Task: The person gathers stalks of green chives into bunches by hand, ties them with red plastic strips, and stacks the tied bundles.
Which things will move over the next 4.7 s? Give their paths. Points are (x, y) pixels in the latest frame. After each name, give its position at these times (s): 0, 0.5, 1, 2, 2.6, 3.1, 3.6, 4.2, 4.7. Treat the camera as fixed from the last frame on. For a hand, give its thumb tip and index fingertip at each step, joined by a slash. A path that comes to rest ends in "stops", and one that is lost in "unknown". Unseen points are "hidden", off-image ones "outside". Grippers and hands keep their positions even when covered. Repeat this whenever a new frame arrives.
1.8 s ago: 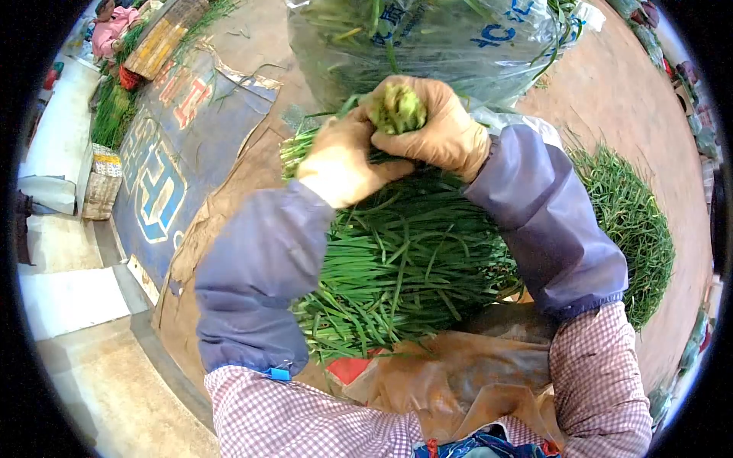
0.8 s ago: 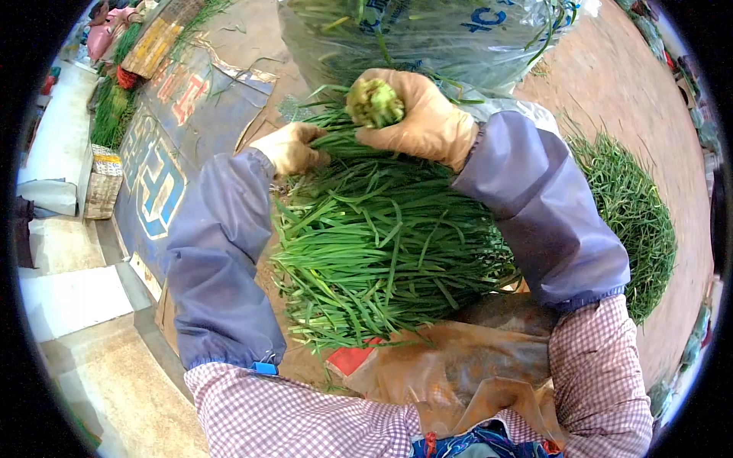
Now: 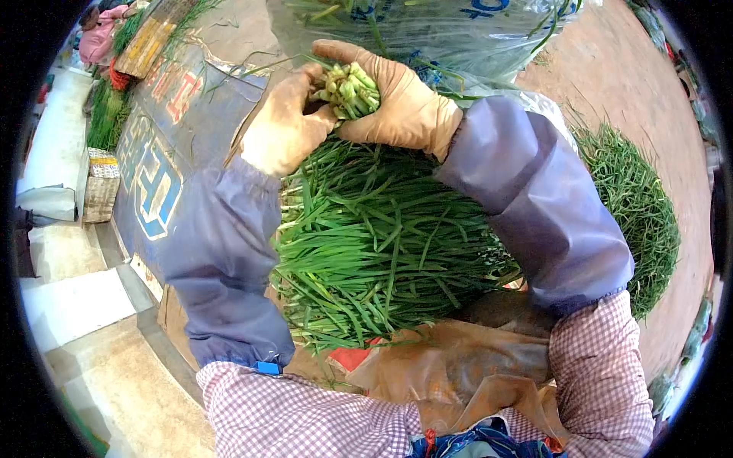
bunch of green chives: (348, 101) (479, 85) (695, 268) (572, 380) (577, 383) (582, 378) (589, 360) (666, 277) (640, 338)
left hand: (327, 104)/(327, 71) (356, 138)/(347, 110) (370, 104)/(355, 68) (589, 399)/(573, 386) (577, 430)/(570, 408) (567, 431)/(562, 408) (569, 406)/(570, 392) (670, 271)/(668, 262) (638, 342)/(668, 324)
right hand: (339, 129)/(317, 53) (481, 49)/(458, 4) unknown

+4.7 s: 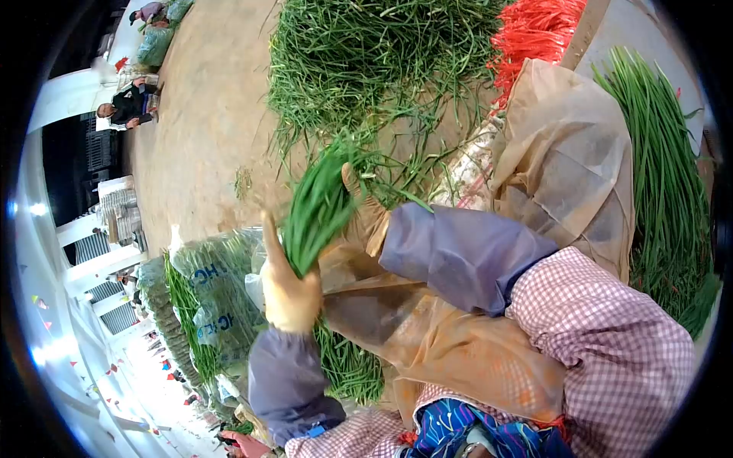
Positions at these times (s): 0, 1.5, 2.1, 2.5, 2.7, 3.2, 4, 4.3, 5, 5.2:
bunch of green chives: (318, 206) (328, 289) (339, 287) (335, 286) (342, 292) (348, 306) (358, 308) (367, 318) (338, 289) (376, 284)
left hand: (300, 259)/(256, 212) (346, 367)/(353, 372) (349, 368)/(359, 364) (353, 370)/(359, 363) (356, 376)/(353, 362) (354, 382)/(334, 362) (343, 384)/(316, 345) (339, 390)/(320, 348) (288, 363)/(284, 339) (324, 365)/(321, 344)
right hand: (347, 161)/(305, 180) (278, 181)/(275, 190) (336, 197)/(336, 186) (342, 231)/(340, 215) (350, 161)/(353, 157) (400, 156)/(391, 135) (350, 131)/(348, 137) (363, 214)/(346, 173) (333, 161)/(336, 176) (373, 65)/(374, 77)

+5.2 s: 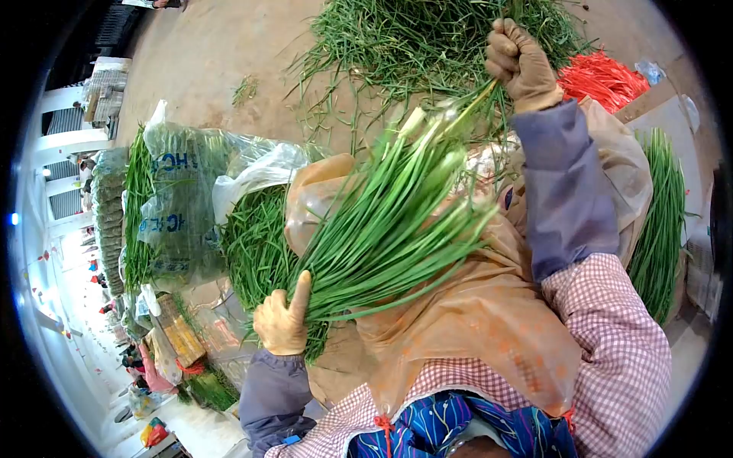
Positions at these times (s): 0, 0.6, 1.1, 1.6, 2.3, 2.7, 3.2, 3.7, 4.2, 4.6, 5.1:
bunch of green chives: (387, 223) (381, 227) (372, 247) (384, 233) (366, 224) (365, 230) (358, 234) (365, 231) (362, 227) (355, 233) (349, 232)
left hand: (287, 303)/(304, 272) (326, 304)/(307, 279) (308, 310)/(313, 283) (324, 306)/(306, 279) (340, 303)/(321, 278) (347, 304)/(316, 280) (350, 305)/(316, 281) (351, 306)/(316, 281) (348, 305)/(317, 283) (346, 308)/(323, 288) (344, 309)/(319, 290)
right hand: (502, 23)/(497, 31) (436, 96)/(434, 90) (363, 183)/(364, 150) (435, 45)/(424, 51) (384, 90)/(387, 67) (357, 115)/(370, 104) (344, 154)/(329, 148) (446, 15)/(441, 15) (386, 71)/(383, 69) (363, 40)/(359, 41) (381, 126)/(380, 133)

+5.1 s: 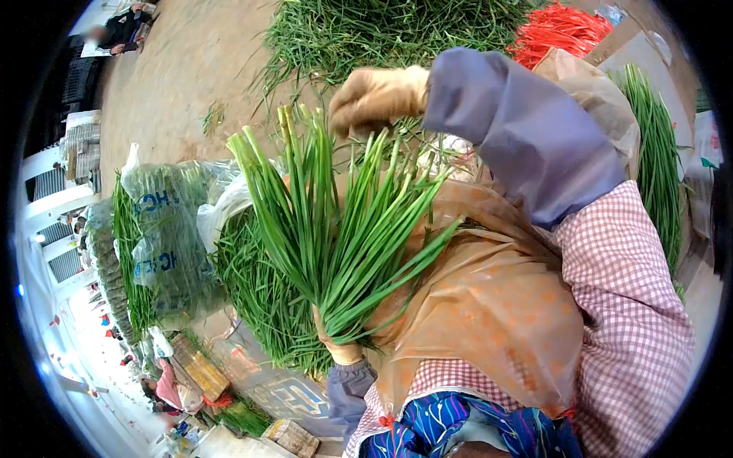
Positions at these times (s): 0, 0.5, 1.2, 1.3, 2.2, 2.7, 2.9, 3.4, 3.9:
bunch of green chives: (334, 235) (335, 237) (334, 239) (330, 241) (328, 243) (323, 240) (339, 239) (286, 148) (396, 222)
left hand: (345, 313)/(316, 299) (340, 317)/(322, 307) (338, 321)/(318, 309) (337, 322)/(317, 309) (344, 327)/(319, 315) (342, 325)/(316, 317) (333, 323)/(303, 311) (192, 177)/(178, 62) (329, 325)/(334, 307)
right hand: (337, 120)/(338, 127) (397, 172)/(389, 164) (415, 202)/(404, 191) (411, 170)/(404, 161) (439, 201)/(431, 198) (507, 65)/(500, 61) (465, 212)/(450, 205) (377, 236)/(359, 252) (375, 144)/(325, 162)

